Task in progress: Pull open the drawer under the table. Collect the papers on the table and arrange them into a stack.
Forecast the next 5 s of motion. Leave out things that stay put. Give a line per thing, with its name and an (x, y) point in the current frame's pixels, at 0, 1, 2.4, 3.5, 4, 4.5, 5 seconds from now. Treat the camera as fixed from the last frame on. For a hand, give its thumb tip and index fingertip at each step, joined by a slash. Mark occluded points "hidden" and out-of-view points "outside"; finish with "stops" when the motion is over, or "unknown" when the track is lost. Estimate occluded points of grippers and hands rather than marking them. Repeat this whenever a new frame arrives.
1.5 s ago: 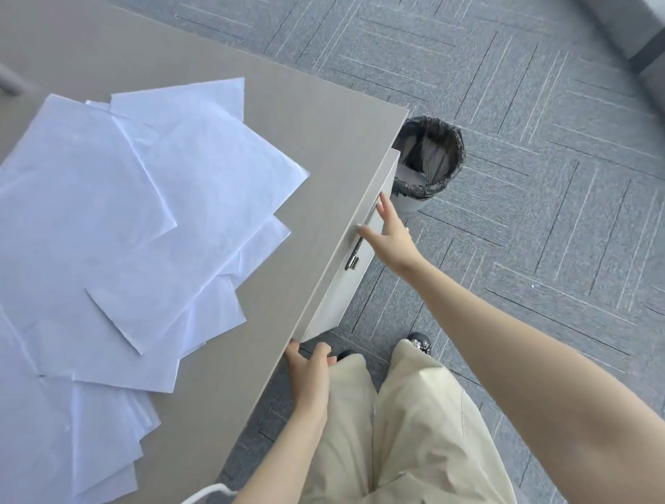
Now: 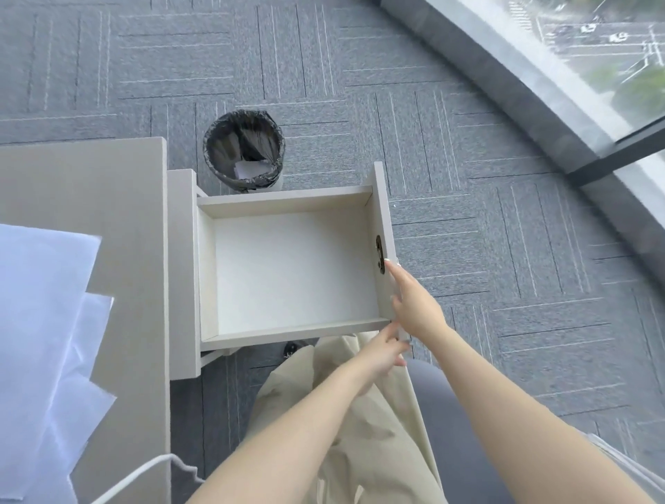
light gray drawer: (294, 266) (200, 314) hidden hidden hidden hidden hidden
left hand: (409, 341)/(409, 319) outside outside outside outside outside outside
right hand: (400, 295)/(385, 259) (19, 364)/outside outside outside outside outside outside

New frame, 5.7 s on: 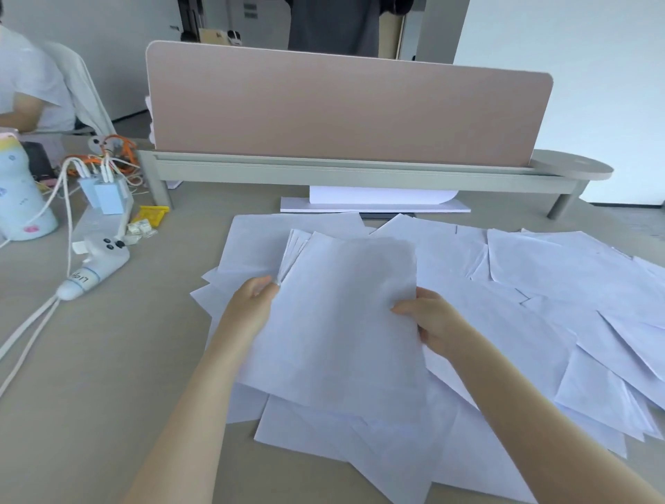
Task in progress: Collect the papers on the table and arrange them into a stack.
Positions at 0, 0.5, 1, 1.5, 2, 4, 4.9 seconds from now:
stack of white papers: (341, 324) (440, 333) (447, 337) (455, 339) (441, 344) (551, 276) (445, 332)
left hand: (277, 279)/(280, 277) (388, 345)/(367, 305) (297, 311)/(280, 294) (285, 317)/(257, 303) (272, 315)/(273, 324) (363, 299)/(378, 281) (410, 371)/(408, 358)
right hand: (393, 316)/(381, 301) (476, 300)/(473, 296) (494, 314)/(499, 311) (508, 330)/(502, 327) (497, 341)/(493, 326) (557, 316)/(549, 300) (484, 326)/(475, 316)

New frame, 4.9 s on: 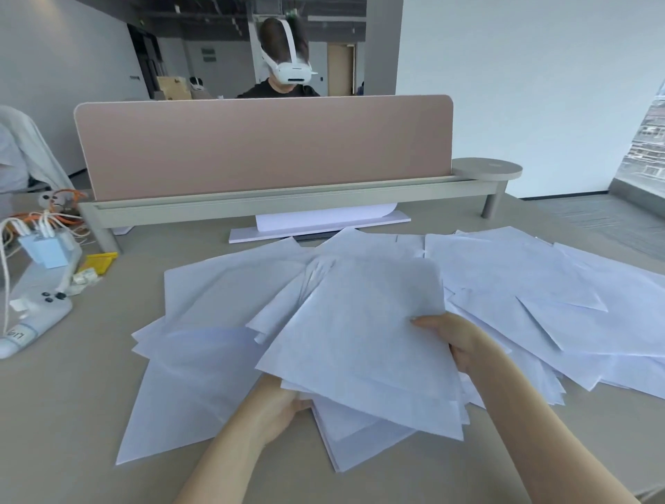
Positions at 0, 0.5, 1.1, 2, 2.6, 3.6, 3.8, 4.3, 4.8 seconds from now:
stack of white papers: (366, 338) (431, 303) (432, 342) (368, 321) (340, 331) (337, 255) (334, 203) (320, 224) (314, 227)
left hand: (327, 378)/(327, 367) (270, 370)/(280, 375) (245, 333)/(256, 331) (257, 323)/(272, 312) (284, 298)/(283, 281) (303, 247)/(304, 239) (296, 194)/(293, 193) (296, 227)/(287, 212) (257, 173)/(244, 160)
right hand: (405, 327)/(400, 319) (455, 306)/(448, 316) (464, 301)/(451, 288) (400, 286)/(394, 283) (382, 290)/(376, 284) (382, 220)/(384, 230) (397, 175)/(393, 179) (370, 215)/(367, 210) (370, 156)/(374, 146)

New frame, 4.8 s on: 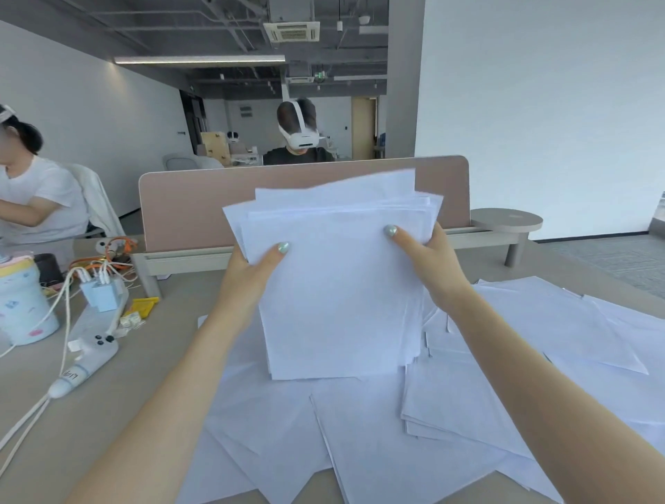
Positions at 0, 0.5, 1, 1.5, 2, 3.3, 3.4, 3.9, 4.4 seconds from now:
stack of white papers: (338, 281) (342, 290) (333, 279) (334, 298) (332, 295) (142, 438) stops
stack of white papers: hidden hidden hidden hidden hidden (366, 321) (366, 321) (366, 321) (401, 345)
left hand: (290, 240)/(279, 228) (282, 228)/(296, 227) (288, 289)/(293, 286) (301, 311)/(303, 312) (293, 301)/(297, 296) (169, 413)/(159, 377) (251, 394)/(244, 359) (369, 359)/(362, 350) (449, 376)/(446, 377)
right hand: (389, 224)/(393, 214) (395, 243)/(390, 243) (383, 283)/(378, 287) (385, 289)/(371, 292) (365, 314)/(356, 311) (304, 385)/(303, 385) (344, 364)/(346, 352) (415, 351)/(411, 348) (443, 354)/(437, 344)

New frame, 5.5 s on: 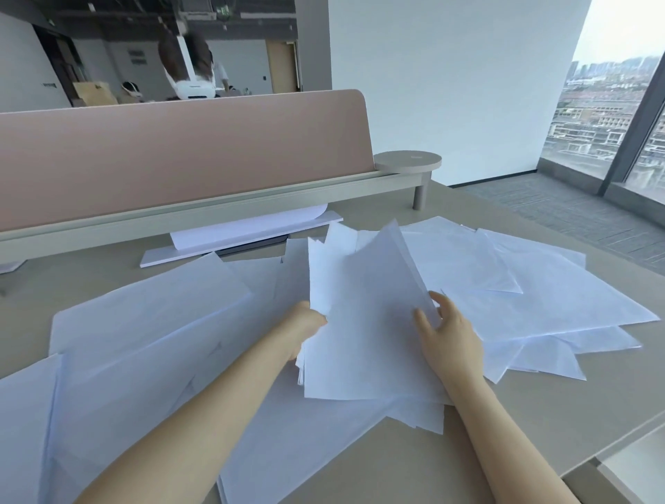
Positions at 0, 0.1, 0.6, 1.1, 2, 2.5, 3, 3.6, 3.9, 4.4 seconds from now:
stack of white papers: (366, 320) (355, 321) (221, 345) (255, 354) (267, 350) (289, 350) (309, 350) (298, 363) (315, 362) (266, 390)
left hand: (323, 321)/(325, 315) (302, 317)/(307, 310) (164, 368)/(171, 352) (189, 370)/(195, 356) (205, 357)/(210, 345) unknown
right hand: (419, 307)/(429, 289) (419, 302)/(422, 291) (378, 332)/(397, 299) (351, 317)/(346, 276) (388, 234)/(387, 245) (442, 147)/(423, 149) (414, 304)/(405, 299) (408, 285)/(399, 283) (366, 287)/(364, 285) (301, 308)/(304, 299)

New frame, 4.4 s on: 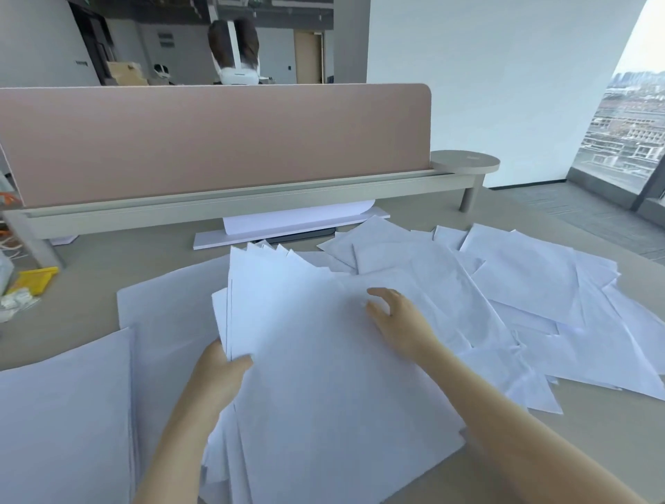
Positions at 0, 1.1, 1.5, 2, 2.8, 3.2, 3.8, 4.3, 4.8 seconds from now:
stack of white papers: (322, 379) (300, 359) (293, 336) (289, 303) (318, 252) (314, 249) (296, 258) (243, 263) outside
left hand: (250, 357)/(255, 339) (233, 333)/(244, 328) (246, 326)/(267, 326) (252, 328)/(248, 299) (249, 208)/(246, 173) (199, 173)/(209, 161) (209, 246)/(233, 242) (177, 294)/(183, 278) outside
right hand: (368, 302)/(367, 293) (405, 331)/(393, 329) (369, 354)/(360, 358) (434, 281)/(434, 302) (385, 201)/(383, 181) (396, 204)/(388, 196) (377, 248)/(361, 250) (317, 288)/(304, 286) (103, 484)/outside

